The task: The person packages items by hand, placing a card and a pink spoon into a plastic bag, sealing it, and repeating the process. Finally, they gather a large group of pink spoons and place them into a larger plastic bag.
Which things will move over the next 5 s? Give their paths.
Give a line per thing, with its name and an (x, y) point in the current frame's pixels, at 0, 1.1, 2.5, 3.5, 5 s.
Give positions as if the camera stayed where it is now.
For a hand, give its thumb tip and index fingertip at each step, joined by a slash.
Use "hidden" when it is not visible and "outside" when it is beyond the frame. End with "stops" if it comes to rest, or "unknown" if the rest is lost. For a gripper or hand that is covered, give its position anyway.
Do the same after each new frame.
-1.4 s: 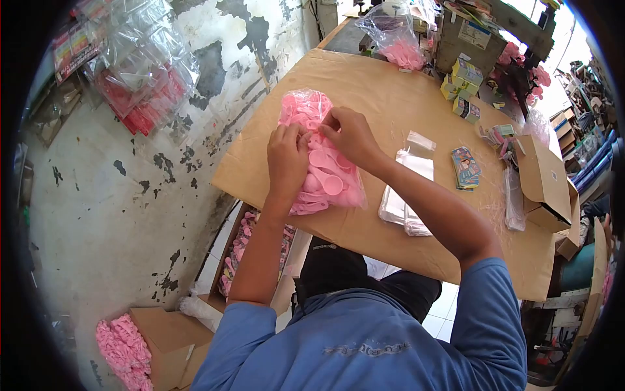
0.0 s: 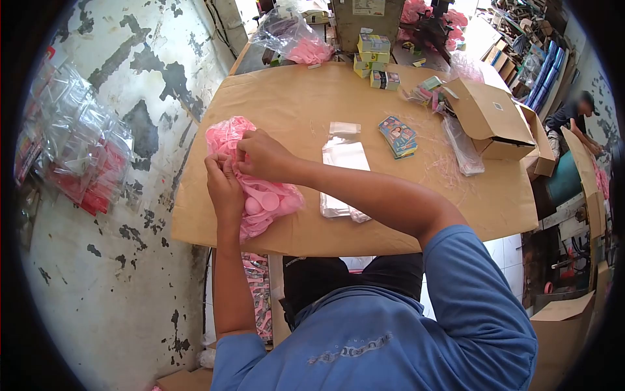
clear bag of pink spoons: (249, 181) (247, 177) (247, 173) (249, 180) (240, 161)
left hand: (227, 158)/(225, 160) (220, 157)/(218, 160) (235, 172)/(225, 164) (224, 149)/(222, 140) (204, 133)/(198, 128)
right hand: (239, 167)/(243, 160) (235, 165)/(239, 152) (251, 143)/(251, 139) (242, 146)/(241, 138) (259, 157)/(270, 158)

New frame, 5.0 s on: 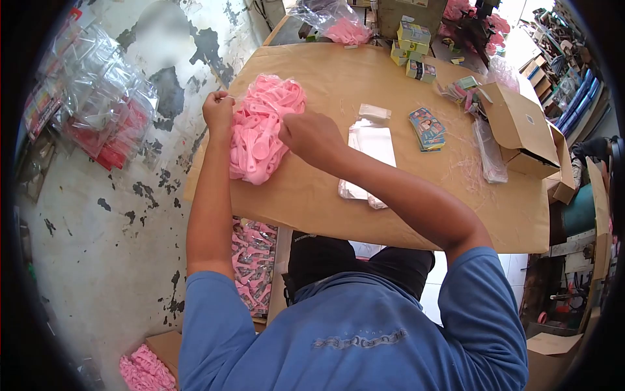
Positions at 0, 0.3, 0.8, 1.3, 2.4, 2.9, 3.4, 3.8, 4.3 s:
clear bag of pink spoons: (264, 129) (259, 137) (262, 133) (262, 140) (259, 129) (265, 130) (269, 137) (261, 145) (261, 141)
left hand: (231, 98)/(226, 92) (241, 103)/(239, 86) (241, 91)/(243, 82) (252, 88)/(253, 78) (221, 96)/(215, 88) (275, 127)/(256, 94) (287, 148)/(260, 104) (283, 155)/(246, 119) (278, 141)/(241, 107)
right hand: (284, 126)/(296, 130) (280, 101)/(288, 96) (266, 149)/(273, 146) (262, 106)/(277, 86) (330, 79)/(333, 85) (344, 85)/(346, 79) (304, 94)/(299, 84) (274, 133)/(272, 129) (296, 116)/(290, 109)

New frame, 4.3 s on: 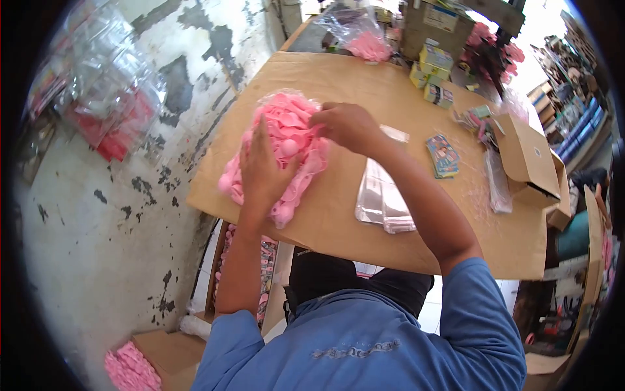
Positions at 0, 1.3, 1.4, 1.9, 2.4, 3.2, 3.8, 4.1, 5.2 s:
pink plastic spoon: (316, 127) (404, 95) stops
pink plastic spoon: (312, 129) (374, 98) (374, 98) (374, 98) (374, 98) hidden hidden hidden hidden
few pink spoons: hidden (292, 123) (294, 119) (367, 92) (380, 92) hidden hidden hidden hidden
few pink spoons: hidden hidden hidden hidden (289, 120) (370, 85) (379, 89) (379, 89) hidden
few pink spoons: hidden hidden hidden hidden hidden hidden hidden (293, 99) (367, 72)
left hand: (299, 156)/(263, 116) (299, 156)/(272, 117) (299, 155)/(268, 119) (300, 156)/(275, 130) (296, 158)/(278, 121) (295, 159)/(287, 127) (298, 157)/(273, 122) (300, 156)/(272, 122) (300, 155)/(284, 124)
right hand: (319, 132)/(314, 124) (294, 133)/(286, 120) (296, 132)/(289, 120) (375, 62)/(386, 57) (294, 135)/(294, 126) (366, 79)/(367, 71) (300, 116)/(301, 102) (298, 112)/(298, 97) (363, 76)/(363, 73)

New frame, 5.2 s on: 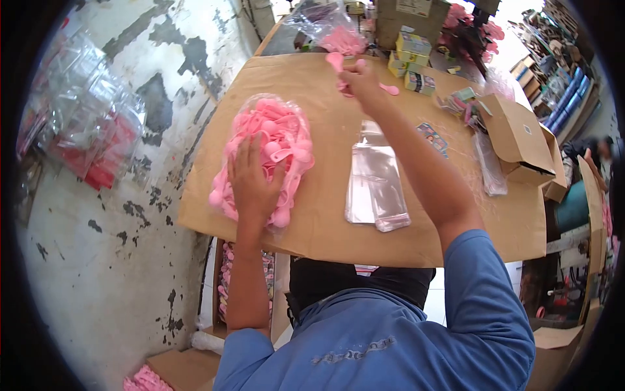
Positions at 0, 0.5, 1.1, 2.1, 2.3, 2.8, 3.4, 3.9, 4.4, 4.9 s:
few pink spoons: (342, 68) (348, 83) (348, 83) hidden hidden hidden hidden hidden hidden hidden
few pink spoons: hidden (271, 121) (274, 121) (342, 59) (352, 80) (352, 80) hidden hidden hidden hidden
few pink spoons: hidden hidden hidden hidden hidden (265, 116) (347, 59) (347, 81) hidden hidden
few pink spoons: hidden hidden hidden hidden hidden hidden hidden (280, 120) (318, 59) (343, 82)
right hand: (338, 72)/(338, 69) (276, 133)/(266, 121) (272, 132)/(268, 122) (362, 53)/(361, 53) (382, 67)/(390, 60) (268, 123)/(264, 110) (343, 57)/(352, 53) (290, 132)/(293, 123) (318, 70)/(321, 73) (283, 133)/(265, 123)

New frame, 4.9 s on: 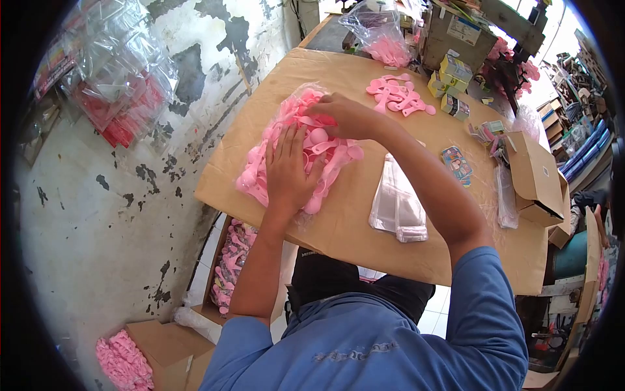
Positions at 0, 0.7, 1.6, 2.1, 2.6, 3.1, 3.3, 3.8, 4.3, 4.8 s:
few pink spoons: (316, 117) (326, 79) (384, 85) (384, 85) hidden hidden hidden hidden hidden hidden
bunch of pink spoons: hidden hidden (312, 104) (322, 103) (374, 70) (388, 89) hidden hidden hidden hidden
pink plastic spoon: hidden (366, 161) (366, 161) (366, 161) (366, 161) (370, 163) (362, 110) hidden hidden hidden
few pink spoons: hidden hidden hidden hidden hidden hidden hidden (317, 140) (399, 75) (397, 92)
left hand: (323, 157)/(303, 127) (322, 157)/(302, 129) (324, 157)/(304, 126) (325, 158)/(306, 126) (326, 157)/(306, 125) (325, 156)/(304, 125) (325, 154)/(303, 126) (321, 151)/(305, 133) (322, 158)/(305, 135) (310, 153)/(298, 134)
right hand: (325, 128)/(309, 114) (340, 73)/(344, 75) (317, 106)/(312, 98) (325, 99)/(327, 96) (396, 63)/(392, 67) (362, 159)/(366, 145) (363, 118)/(363, 111) (326, 148)/(322, 138) (392, 76)/(399, 71) (313, 145)/(308, 135)

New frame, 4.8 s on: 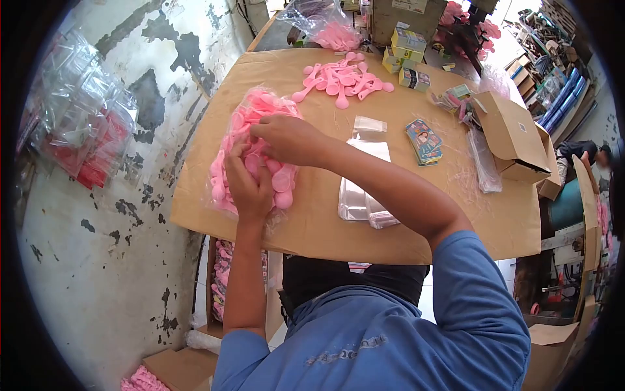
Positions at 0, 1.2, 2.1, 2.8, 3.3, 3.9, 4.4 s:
bunch of pink spoons: (260, 139) (297, 82) (323, 81) hidden hidden hidden hidden
bunch of pink spoons: hidden hidden (262, 135) (337, 71) (339, 82) hidden hidden
bunch of pink spoons: hidden hidden hidden hidden (261, 131) (306, 69) (325, 84)
left hand: (262, 158)/(248, 142) (241, 163)/(229, 146) (247, 161)/(236, 146) stops
right hand: (266, 149)/(259, 140) (309, 80)/(313, 81) (269, 139)/(272, 127) (338, 66)/(346, 60) (268, 139)/(269, 132) (316, 66)/(320, 69) (274, 130)/(273, 116)

